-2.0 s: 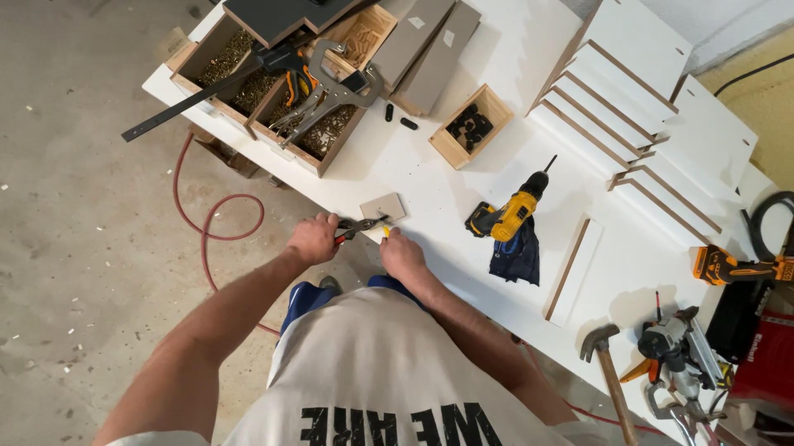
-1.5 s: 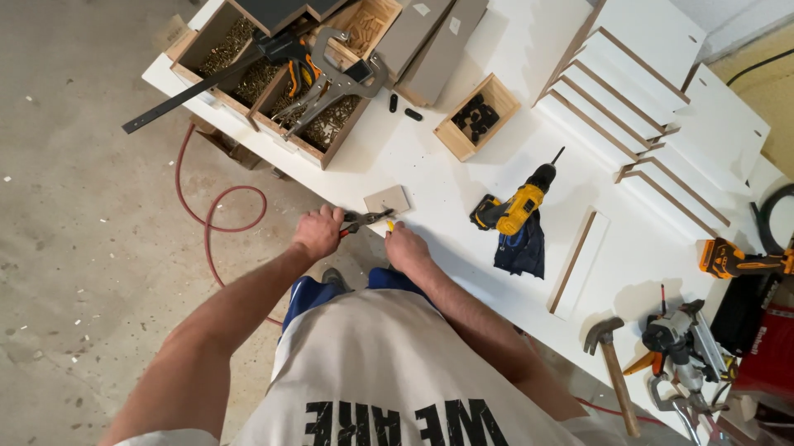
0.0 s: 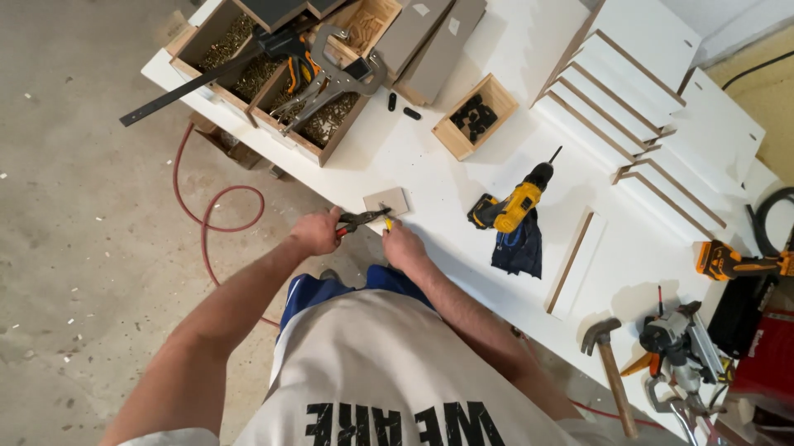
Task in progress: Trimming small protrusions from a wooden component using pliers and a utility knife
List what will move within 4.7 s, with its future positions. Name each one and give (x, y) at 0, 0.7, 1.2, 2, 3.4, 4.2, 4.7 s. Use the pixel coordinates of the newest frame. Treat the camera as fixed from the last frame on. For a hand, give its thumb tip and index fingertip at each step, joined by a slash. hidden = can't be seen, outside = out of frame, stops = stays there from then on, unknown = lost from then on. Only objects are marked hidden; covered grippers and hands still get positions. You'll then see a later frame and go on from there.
red and black pliers: (352, 222) (354, 223) (353, 223) (354, 225) (345, 228) (402, 183) (446, 143)
yellow utility knife: (388, 224) (389, 225) (388, 226) (387, 227) (401, 224) (457, 199) (444, 231)
small black oval piece: (383, 212) (385, 212) (385, 212) (384, 214) (362, 204) (427, 157) (470, 117)
left hand: (341, 241)/(334, 219) (343, 238)/(333, 224) (342, 240)/(333, 224) (340, 241)/(332, 227) (344, 253)/(332, 243) (402, 213)/(393, 205) (443, 159)/(442, 159)
right hand: (384, 231)/(395, 231) (385, 230)/(397, 230) (384, 232)/(396, 232) (382, 232)/(395, 231) (387, 231)/(401, 227) (441, 198)/(447, 192) (430, 232)/(433, 238)

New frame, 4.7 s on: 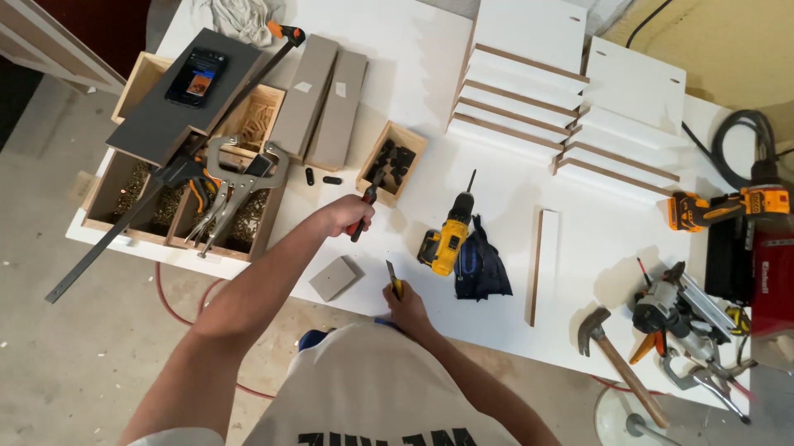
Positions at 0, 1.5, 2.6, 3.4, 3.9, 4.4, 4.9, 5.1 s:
red and black pliers: (367, 202) (297, 324) (306, 337) (310, 330) (313, 303) stops
yellow utility knife: (396, 285) (340, 275) (343, 297) (345, 295) (354, 301) (342, 302) stops
small black oval piece: (331, 180) (318, 287) (327, 311) (329, 309) (334, 284) stops
left hand: (368, 219)/(370, 217) (302, 350)/(306, 342) (299, 365)/(302, 355) (302, 361)/(302, 346) (306, 331)/(295, 314) (309, 317)/(296, 309) stops
right hand: (381, 291)/(388, 294) (325, 285)/(323, 279) (326, 304)/(325, 299) (329, 304)/(328, 298) (348, 310)/(361, 302) (333, 314)/(347, 305) stops

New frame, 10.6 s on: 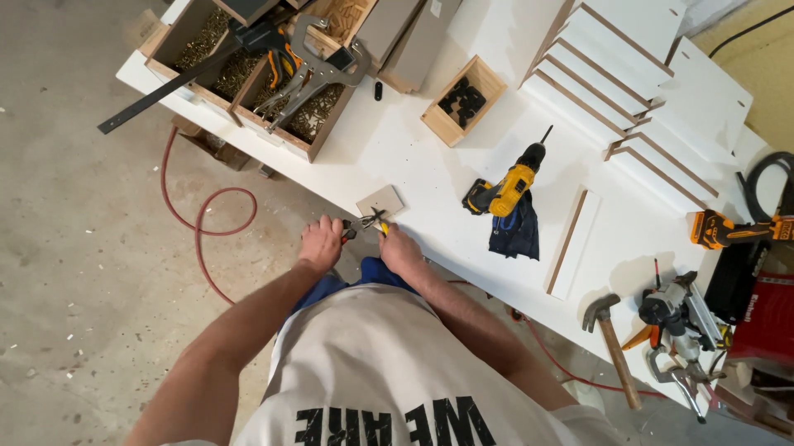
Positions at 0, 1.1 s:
yellow utility knife: (383, 228) (425, 169)
left hand: (342, 234)/(333, 231) (351, 260)/(355, 250)
right hand: (376, 235)/(392, 233) (410, 173)/(416, 175)

